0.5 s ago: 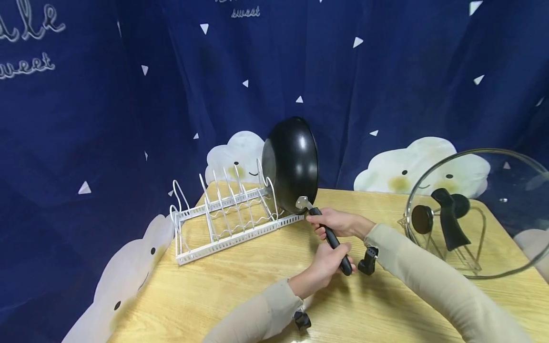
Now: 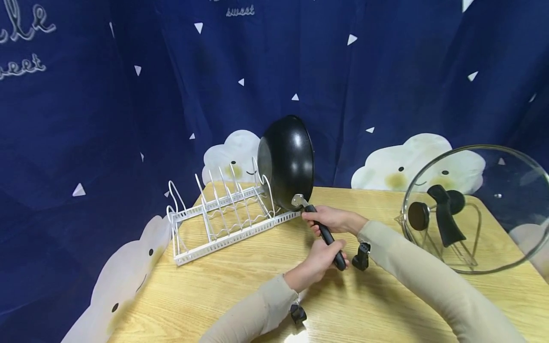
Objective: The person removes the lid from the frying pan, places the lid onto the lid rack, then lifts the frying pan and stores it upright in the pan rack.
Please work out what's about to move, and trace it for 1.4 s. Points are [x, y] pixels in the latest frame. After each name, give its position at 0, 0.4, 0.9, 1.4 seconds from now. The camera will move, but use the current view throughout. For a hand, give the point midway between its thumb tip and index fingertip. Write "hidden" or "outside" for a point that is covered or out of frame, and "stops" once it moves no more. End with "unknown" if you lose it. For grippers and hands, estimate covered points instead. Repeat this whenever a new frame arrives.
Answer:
left hand: [347, 244] [347, 244] [345, 246] [336, 248]

